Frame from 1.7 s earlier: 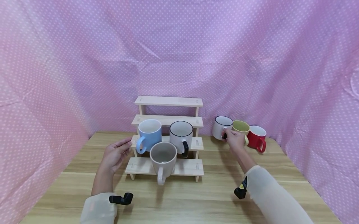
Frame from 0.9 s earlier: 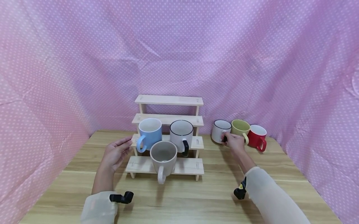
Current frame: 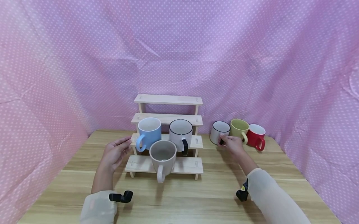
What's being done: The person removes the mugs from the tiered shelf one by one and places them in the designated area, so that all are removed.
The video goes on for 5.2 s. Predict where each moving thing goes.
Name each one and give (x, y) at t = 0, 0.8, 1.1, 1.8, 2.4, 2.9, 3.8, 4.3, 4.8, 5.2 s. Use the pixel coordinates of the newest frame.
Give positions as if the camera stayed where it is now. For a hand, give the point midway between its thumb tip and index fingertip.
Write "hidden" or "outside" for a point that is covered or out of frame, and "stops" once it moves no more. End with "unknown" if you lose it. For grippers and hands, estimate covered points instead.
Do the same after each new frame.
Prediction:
large white mug with black rim: (181, 134) (181, 134) (181, 134) (181, 134) (181, 134) (182, 135) (194, 135) (213, 131) (236, 132) (250, 137)
right hand: (219, 138) (224, 133) (212, 137) (187, 152) (181, 153) (187, 149) (208, 141) (228, 138) (249, 142) (262, 147)

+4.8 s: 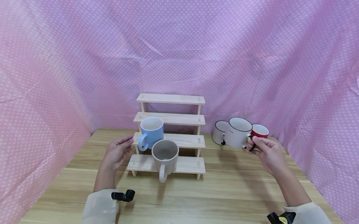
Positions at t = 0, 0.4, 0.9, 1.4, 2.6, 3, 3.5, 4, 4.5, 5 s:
large white mug with black rim: (238, 132) (253, 137) (266, 141) (274, 147) (272, 154) stops
right hand: (252, 142) (265, 147) (277, 149) (286, 152) (285, 167) (285, 171) (285, 171) (288, 169) (286, 163) (262, 155)

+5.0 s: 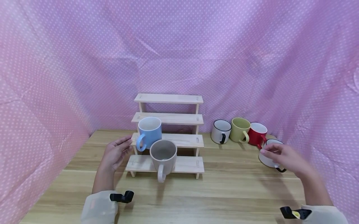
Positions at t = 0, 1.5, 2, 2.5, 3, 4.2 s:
light blue mug: (150, 132) (150, 132) (150, 132) (150, 132) (150, 130) (140, 134)
right hand: (262, 153) (173, 141) (148, 142) (137, 144) (132, 143) (126, 141)

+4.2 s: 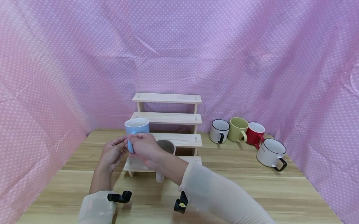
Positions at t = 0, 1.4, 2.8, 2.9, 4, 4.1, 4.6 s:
light blue mug: (137, 132) (149, 110) (216, 108) (218, 109) (245, 132) (246, 134) (253, 146)
right hand: (124, 139) (140, 120) (212, 118) (214, 118) (247, 140) (248, 144) (256, 156)

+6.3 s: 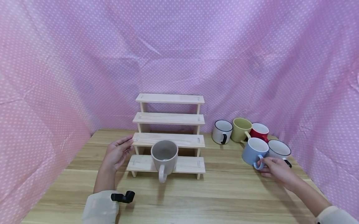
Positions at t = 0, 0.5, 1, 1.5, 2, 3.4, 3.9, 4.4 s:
right hand: (261, 164) (264, 160) (246, 148) (215, 152) (187, 168) (164, 181) (172, 172) (180, 163)

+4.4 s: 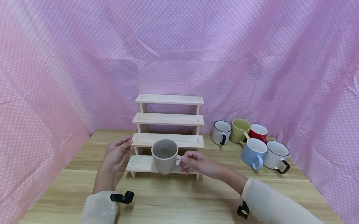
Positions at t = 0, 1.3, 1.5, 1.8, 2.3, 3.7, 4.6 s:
gray-beige mug: (165, 156) (176, 147) (184, 141) (197, 134) (220, 135) (231, 151) hidden
right hand: (180, 164) (195, 153) (202, 148) (215, 143) (238, 146) (236, 164) unknown

